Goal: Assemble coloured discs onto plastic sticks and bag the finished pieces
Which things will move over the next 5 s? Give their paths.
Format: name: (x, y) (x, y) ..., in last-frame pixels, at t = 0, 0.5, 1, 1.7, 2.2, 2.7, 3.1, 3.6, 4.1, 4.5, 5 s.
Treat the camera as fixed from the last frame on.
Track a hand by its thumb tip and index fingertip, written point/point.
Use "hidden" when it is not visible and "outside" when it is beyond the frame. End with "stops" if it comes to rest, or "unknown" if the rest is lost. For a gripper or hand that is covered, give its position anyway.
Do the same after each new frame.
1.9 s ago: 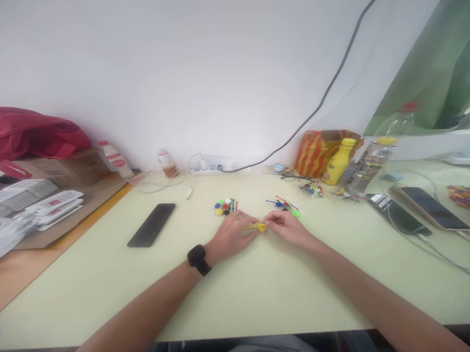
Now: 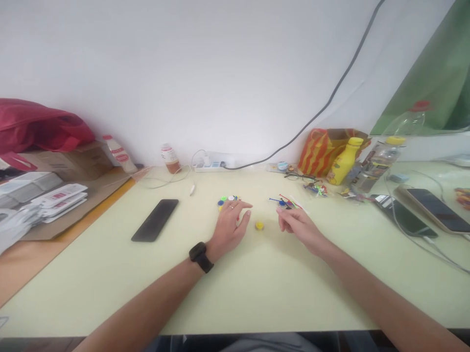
blue stick with disc: (281, 202) (281, 202) (281, 203) (277, 207) (275, 208) (274, 209) (273, 210) (273, 210) (273, 210) (272, 210) (268, 212)
red stick with disc: (289, 203) (289, 203) (289, 201) (284, 205) (283, 205) (280, 205) (279, 205) (279, 205) (279, 206) (278, 206) (274, 207)
green stick with disc: (300, 211) (300, 211) (297, 210) (294, 210) (293, 212) (293, 212) (292, 213) (292, 213) (291, 213) (291, 213) (288, 216)
right hand: (277, 209)/(284, 232) (289, 206)/(291, 196) (287, 207)/(280, 203) (282, 208)/(277, 208) (282, 209)/(275, 205) (280, 210)/(275, 205) (280, 210)/(275, 206) (280, 210)/(275, 206) (279, 211)/(273, 207) (278, 211)/(273, 207) (277, 213)/(268, 208)

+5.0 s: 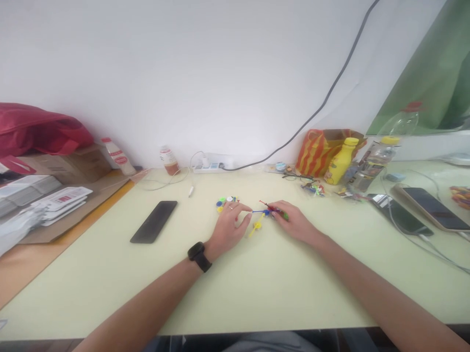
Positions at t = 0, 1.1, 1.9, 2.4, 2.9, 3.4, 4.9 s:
yellow stick with disc: (258, 225) (249, 233) stops
blue stick with disc: (266, 212) (259, 231) (255, 227) stops
red stick with disc: (271, 207) (269, 225) (261, 224) stops
green stick with disc: (285, 216) (280, 226) stops
small clear plastic bag: hidden hidden (271, 171) (269, 170) (278, 169) (270, 174) (247, 175)
left hand: (250, 215)/(253, 213) (262, 239)/(270, 224) (261, 233)/(264, 216) (259, 229)/(263, 217) (254, 214)/(257, 206) (259, 182)/(258, 170) (234, 155)/(232, 166)
right hand: (274, 213)/(266, 209) (274, 233)/(271, 228) (268, 194)/(264, 187) (264, 181)/(263, 176) (291, 174)/(287, 174) (287, 172)/(285, 172) (263, 195)/(253, 166)

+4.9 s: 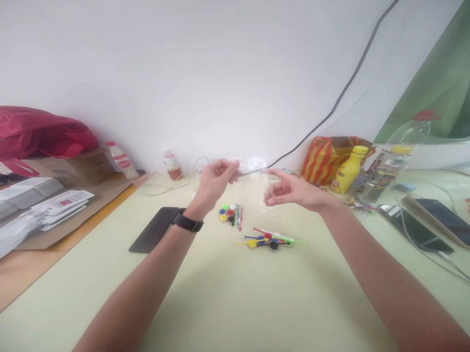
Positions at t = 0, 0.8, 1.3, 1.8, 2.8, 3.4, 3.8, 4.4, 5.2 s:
white stick with disc: (283, 238) (283, 238) (283, 238) (283, 238) (283, 238) (283, 238) (283, 238) (280, 234) (285, 173)
small clear plastic bag: (254, 184) (255, 187) (257, 185) (254, 184) (257, 187) (270, 190) (251, 191) (246, 196) (249, 199)
left hand: (241, 163)/(238, 174) (241, 179)/(239, 183) (239, 173)/(238, 172) (246, 170)/(247, 165) (247, 165)/(248, 161) (269, 213)/(284, 179) (248, 204)/(252, 174) (248, 195)/(257, 182) (247, 207)/(258, 191)
right hand: (271, 205)/(259, 174) (274, 197)/(265, 176) (269, 180)/(278, 183) (276, 173)/(259, 180) (282, 194)/(254, 180) (275, 162)/(254, 192) (279, 194)/(282, 199) (269, 234)/(269, 233) (294, 172)/(296, 170)

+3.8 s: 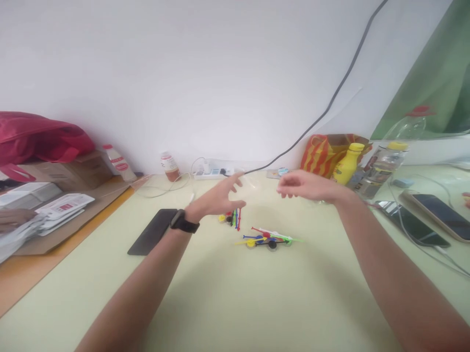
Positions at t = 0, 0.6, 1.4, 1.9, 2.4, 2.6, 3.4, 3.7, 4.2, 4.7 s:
red stick with disc: (266, 235) (266, 235) (266, 235) (266, 235) (266, 235) (266, 235) (267, 233) (268, 208) (286, 163) (270, 188)
white stick with disc: (280, 236) (278, 233) (280, 172) (261, 193) (243, 210) (241, 212) (239, 207) (237, 206) (245, 208) hidden
small clear plastic bag: (248, 191) (243, 196) (246, 199) (252, 198) (251, 202) (250, 201) (247, 197) (246, 197) (254, 201) (259, 199)
left hand: (245, 204)/(249, 174) (245, 194)/(255, 182) (244, 206)/(255, 190) (248, 205)/(260, 189) (250, 207)/(263, 190) (248, 208)/(262, 189) (243, 204)/(256, 186) (243, 203)/(256, 187) (249, 216)/(262, 193) (254, 219)/(268, 193)
right hand: (276, 193)/(279, 198) (267, 233)/(268, 232) (290, 171)/(292, 169) (271, 190)/(271, 189) (272, 213)/(264, 206) (271, 207)/(268, 207) (259, 235)/(255, 229) (266, 202)/(267, 200) (295, 155)/(295, 153) (271, 174)/(273, 174)

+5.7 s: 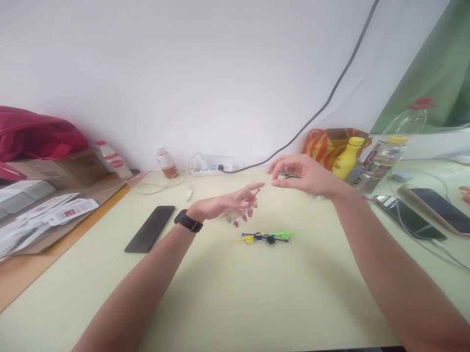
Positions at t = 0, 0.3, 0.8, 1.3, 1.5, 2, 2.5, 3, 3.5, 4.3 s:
yellow stick with disc: (249, 239) (249, 239) (249, 239) (249, 239) (244, 237) (262, 179) (265, 173) (267, 181) (267, 209) (261, 195)
blue stick with disc: (258, 236) (258, 236) (258, 236) (259, 217) (260, 209) (262, 187) (265, 180) (264, 207) (270, 212) (264, 201)
red stick with disc: (251, 198) (253, 200) (255, 188) (237, 182) (240, 184) (252, 196) (254, 199) (256, 201) (263, 212) (259, 202)
white stick with disc: hidden (246, 206) (253, 195) (250, 198) (249, 200) (247, 202) (255, 206) (262, 211) (265, 218) hidden
small clear plastic bag: (258, 194) (261, 192) (263, 185) (245, 173) (247, 179) (255, 190) (259, 193) (261, 195) (266, 199) (261, 192)
left hand: (250, 208)/(266, 185) (247, 181)/(264, 187) (255, 186)/(259, 190) (247, 183)/(242, 181) (250, 190)/(245, 186) (261, 203)/(256, 199) (266, 208)/(262, 198) (265, 209)/(260, 207) (269, 213)/(262, 205) (268, 214)/(265, 199)
right hand: (272, 184)/(275, 184) (281, 179)/(279, 179) (286, 175)/(284, 175) (246, 245)/(246, 240) (247, 241)/(249, 244) (264, 179)/(267, 178) (261, 168)/(268, 170) (264, 174)/(273, 181) (269, 171)/(281, 181) (275, 253)/(275, 240)

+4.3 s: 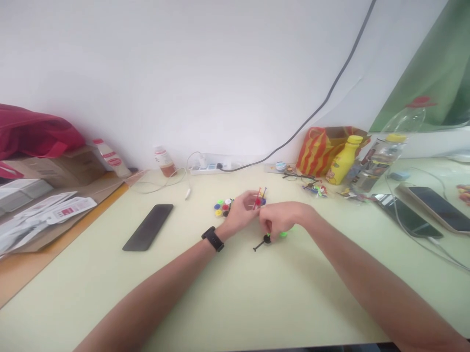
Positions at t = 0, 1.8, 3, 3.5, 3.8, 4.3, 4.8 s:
yellow stick with disc: (259, 195) hidden (264, 202) (259, 208) (261, 204) stops
blue stick with disc: (263, 200) hidden (266, 208) (263, 204) (262, 210) stops
green stick with disc: (283, 234) (262, 198) (254, 209) (252, 209) stops
black stick with disc: (267, 239) (265, 170) (282, 217) (282, 217) (320, 229) (279, 169) (259, 184)
small clear plastic bag: (260, 192) (261, 191) (260, 198) stops
left hand: (267, 213)/(264, 199) (271, 210)/(267, 202) (260, 184)/(262, 183) (251, 186)/(262, 185) (260, 197)/(259, 195) (254, 195)/(255, 199) (256, 195)/(256, 198)
right hand: (273, 252)/(273, 239) (267, 179)/(263, 174) (270, 163)/(269, 168) (315, 227)/(315, 215) (313, 224)/(307, 219) (296, 158)/(297, 155) (267, 179)/(264, 183)

